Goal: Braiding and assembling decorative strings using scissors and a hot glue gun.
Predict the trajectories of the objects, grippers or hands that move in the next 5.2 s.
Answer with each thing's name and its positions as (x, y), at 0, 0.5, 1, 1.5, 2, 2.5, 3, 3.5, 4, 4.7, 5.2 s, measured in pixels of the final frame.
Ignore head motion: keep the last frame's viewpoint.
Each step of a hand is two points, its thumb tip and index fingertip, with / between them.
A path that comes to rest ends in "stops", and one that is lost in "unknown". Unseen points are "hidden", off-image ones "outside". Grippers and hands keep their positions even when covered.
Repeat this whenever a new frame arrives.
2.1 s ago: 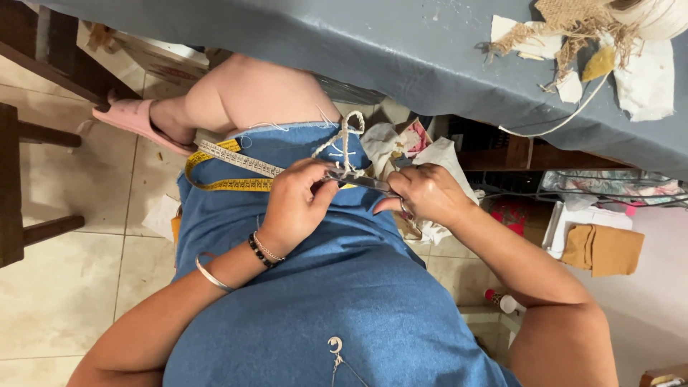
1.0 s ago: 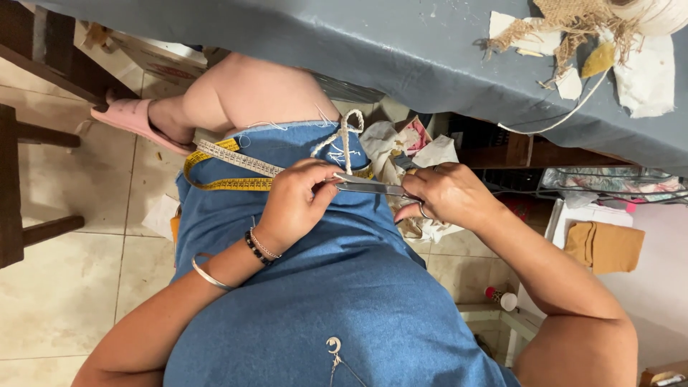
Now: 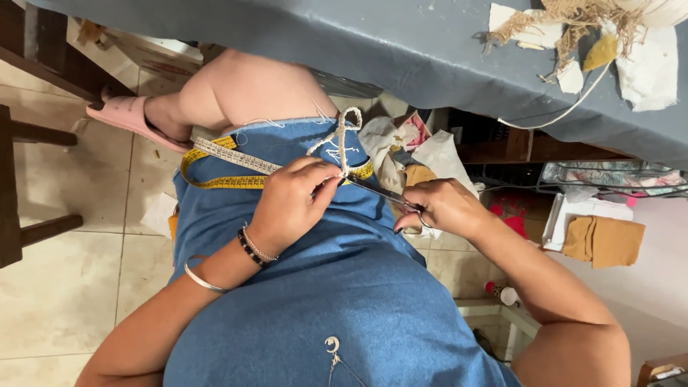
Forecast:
white braided cord: (343, 134) (349, 135) (351, 133) (351, 134) (351, 133) (355, 143) (355, 142) (353, 139) (351, 138) (350, 142) (352, 146)
metal scissors: (389, 196) (383, 191) (382, 192) (380, 191) (383, 192) (502, 219) outside hidden hidden hidden hidden
left hand: (338, 179)/(340, 173) (342, 191)/(345, 183) (344, 196)/(341, 185) (346, 197)/(341, 185) (345, 191)/(347, 181) (334, 186)/(338, 176) (327, 183)/(331, 173) (334, 177)/(334, 173) (331, 183)/(331, 176) (331, 188)/(335, 176) (326, 180)/(330, 172)
right hand: (398, 229)/(414, 210) (385, 223)/(404, 191) (381, 225)/(400, 194) (381, 226)/(399, 192) (387, 231)/(397, 189) (495, 240)/(492, 190) (640, 115)/(659, 121) (347, 185)/(349, 161) (345, 172)/(338, 168) (354, 189)/(347, 185) (351, 190)/(350, 187)

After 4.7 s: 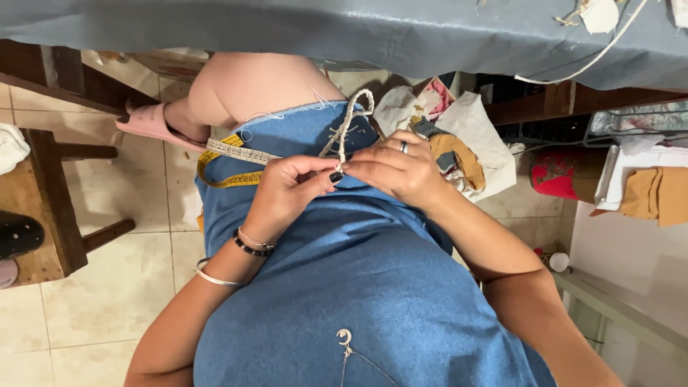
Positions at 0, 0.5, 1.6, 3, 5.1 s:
white braided cord: (346, 125) (349, 129) (344, 128) (350, 134) (625, 162)
left hand: (335, 175)/(338, 162) (329, 168)/(332, 158) (333, 168)/(339, 158) (334, 165)/(337, 161) (620, 161)/(619, 158)
right hand: (352, 175)/(346, 171) (351, 177)/(351, 173) (351, 164)/(348, 157) (347, 174)/(354, 153) unknown

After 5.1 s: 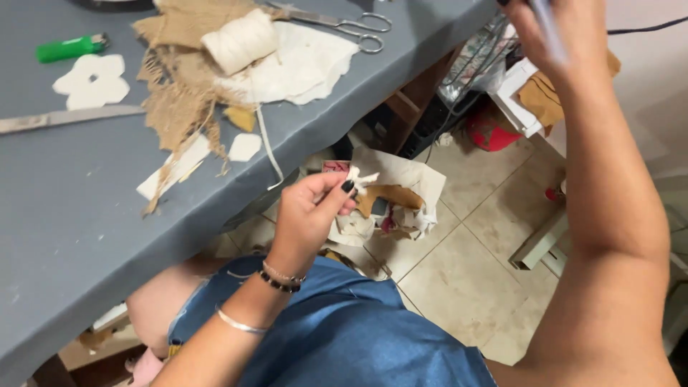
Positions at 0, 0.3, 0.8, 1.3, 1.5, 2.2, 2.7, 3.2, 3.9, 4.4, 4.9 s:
white braided cord: (356, 182) (405, 142) (426, 134) (426, 136) (427, 136) (425, 136) (420, 136) (421, 140) stops
black hot glue gun: hidden (537, 115) (532, 131) (519, 132) (516, 132) (512, 142) (513, 147) (516, 131) (511, 135) (508, 143) (504, 139)
left hand: (347, 187)/(354, 181) (396, 149)/(399, 141) (419, 142)/(422, 130) (416, 143)/(419, 131) (415, 143)/(419, 131) (411, 141)/(415, 132) (408, 143)/(410, 135) (412, 146)/(412, 142) (411, 147)/(412, 143) (408, 148)/(409, 143) (412, 151)/(414, 145)

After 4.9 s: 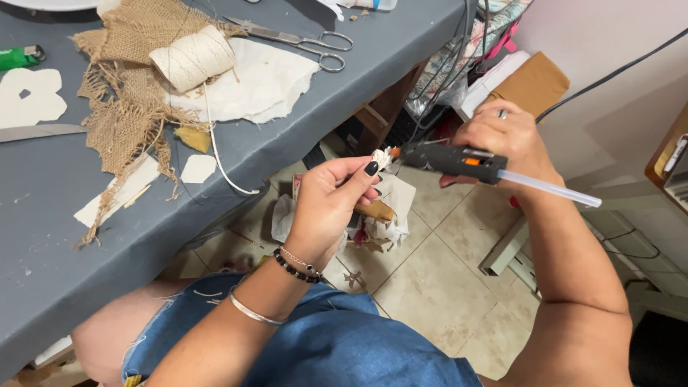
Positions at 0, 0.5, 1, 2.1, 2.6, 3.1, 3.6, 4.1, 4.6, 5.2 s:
white braided cord: (380, 159) (370, 175) (314, 221) (231, 279) (267, 298) (250, 304) (261, 309) (239, 308) (228, 319) (227, 325)
black hot glue gun: (454, 160) (459, 68) (418, 15) (256, 125) (256, 125) hidden hidden hidden hidden hidden
left hand: (372, 167)/(375, 160) (357, 189)/(365, 176) (302, 233)/(310, 224) (231, 289)/(237, 275) (248, 308)/(260, 296) (242, 309)/(252, 298) (246, 320)/(255, 315) (223, 318)/(235, 308) (216, 338)/(230, 326) (213, 349)/(226, 335)
right hand: (438, 184)/(457, 152) (448, 90)/(469, 67) (437, 13)/outside (229, 283)/(231, 276) (240, 275)/(252, 272) (252, 317)/(244, 306) (261, 324)/(244, 291) (293, 235)/(294, 235) (268, 274)/(264, 277) (269, 272)/(261, 271)

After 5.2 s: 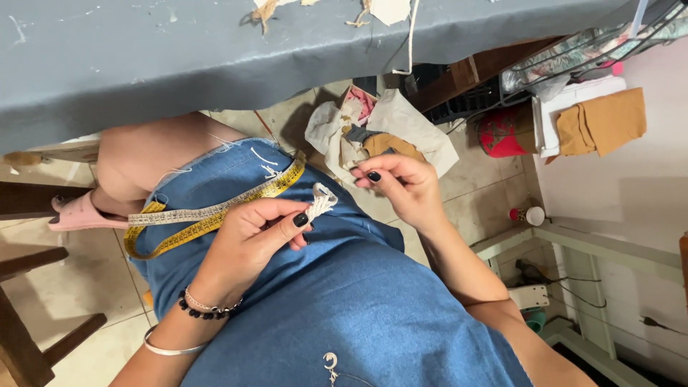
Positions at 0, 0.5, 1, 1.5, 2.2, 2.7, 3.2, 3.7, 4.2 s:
white braided cord: (321, 201) (320, 200) (319, 199) (319, 207) (319, 209) (304, 202) stops
right hand: (371, 170)/(363, 165) (377, 168)/(370, 173) (362, 198)/(365, 204) (320, 219)/(316, 205) (349, 189)/(330, 209) (315, 217)/(309, 208) (319, 209)/(318, 212) (323, 215)/(322, 216) (320, 220)/(319, 216)

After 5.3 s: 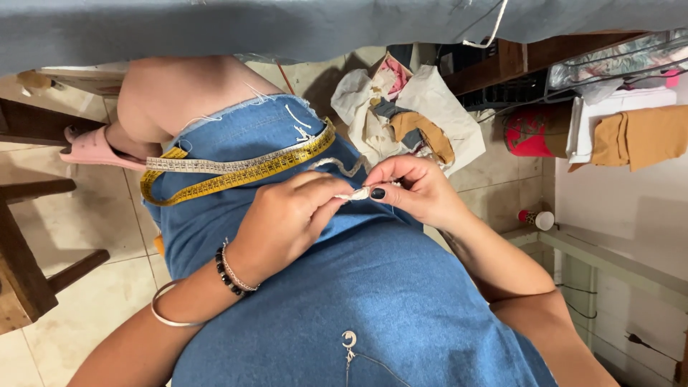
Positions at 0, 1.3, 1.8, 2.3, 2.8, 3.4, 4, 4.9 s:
white braided cord: (350, 185) (359, 183) (355, 174) (364, 194) (360, 182) (362, 181) (389, 178) (522, 132)
left hand: (343, 201)/(356, 189) (353, 195)/(357, 188) (361, 199)/(362, 194) (365, 218)/(365, 211) (355, 194)/(358, 188) (355, 187)/(363, 185) (365, 193)/(377, 179) (512, 153)/(506, 135)
right hand: (370, 193)/(366, 182) (382, 187)/(368, 188) (372, 195)/(373, 199) (380, 179)/(386, 211) (367, 204)/(364, 179) (370, 211)/(367, 204) (408, 163)/(399, 165) outside

